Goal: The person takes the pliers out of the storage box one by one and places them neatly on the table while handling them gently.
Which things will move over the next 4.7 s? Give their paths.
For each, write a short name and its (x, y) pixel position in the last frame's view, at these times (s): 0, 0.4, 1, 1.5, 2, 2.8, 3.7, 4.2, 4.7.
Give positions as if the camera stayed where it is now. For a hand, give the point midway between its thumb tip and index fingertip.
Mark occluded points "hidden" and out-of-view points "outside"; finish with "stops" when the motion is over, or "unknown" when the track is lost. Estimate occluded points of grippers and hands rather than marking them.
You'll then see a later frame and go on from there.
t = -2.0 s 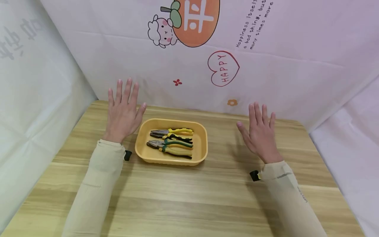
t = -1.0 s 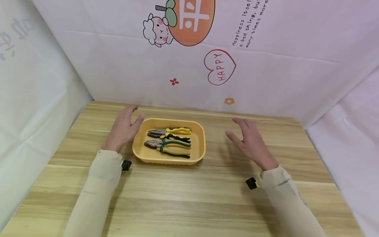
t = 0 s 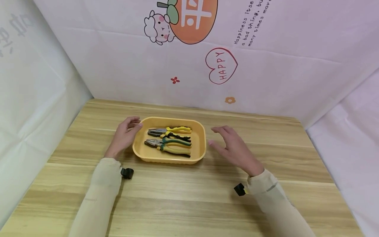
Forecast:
right hand: (213, 136) (204, 137) (191, 138) (180, 140) (176, 144) (174, 146) (172, 147) (172, 146) (174, 142)

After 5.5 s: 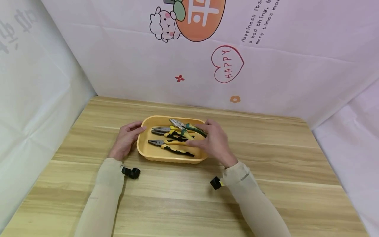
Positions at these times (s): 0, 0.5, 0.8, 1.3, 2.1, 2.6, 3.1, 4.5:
pliers with green and yellow handles: (188, 130) (199, 127) (206, 127) (215, 126) (224, 128) (221, 133) stops
right hand: (194, 134) (206, 132) (211, 131) (220, 130) (227, 133) (223, 138) (223, 140) (222, 143)

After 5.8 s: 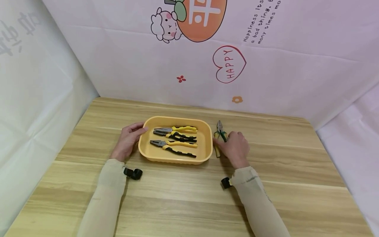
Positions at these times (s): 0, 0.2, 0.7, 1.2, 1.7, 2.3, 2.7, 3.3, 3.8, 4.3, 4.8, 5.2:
right hand: (223, 141) (225, 135) (220, 130) (203, 135) (191, 141) (184, 146) (182, 147) (180, 148) (181, 150) stops

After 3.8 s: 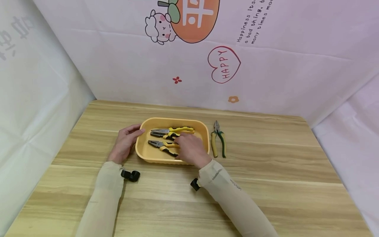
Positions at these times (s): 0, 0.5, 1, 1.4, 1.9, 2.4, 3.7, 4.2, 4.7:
pliers with yellow and black handles: (168, 147) (169, 148) (169, 147) (168, 147) (168, 149) (168, 149) (169, 144) (175, 138) (183, 136)
right hand: (178, 151) (177, 151) (176, 151) (177, 153) (175, 151) (175, 151) (177, 147) (182, 142) (191, 141)

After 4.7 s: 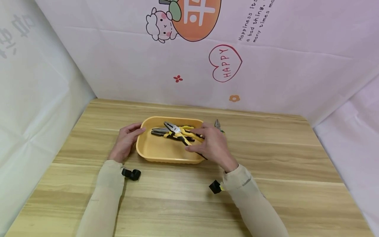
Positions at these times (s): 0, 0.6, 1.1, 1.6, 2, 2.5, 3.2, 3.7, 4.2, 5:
pliers with yellow and black handles: (184, 135) (199, 133) (211, 133) (222, 133) (227, 132) (234, 132) (237, 136) stops
right hand: (192, 140) (206, 137) (217, 138) (227, 137) (231, 137) (238, 137) (241, 140) stops

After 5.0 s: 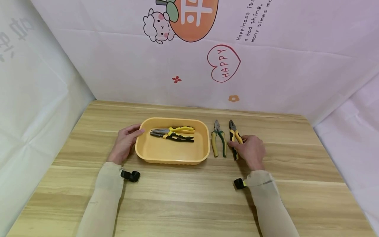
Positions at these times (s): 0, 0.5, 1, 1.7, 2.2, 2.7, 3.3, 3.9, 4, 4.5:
right hand: (240, 140) (239, 140) (240, 140) (243, 138) (239, 135) (227, 135) (214, 137) (198, 135) (194, 134) (185, 134)

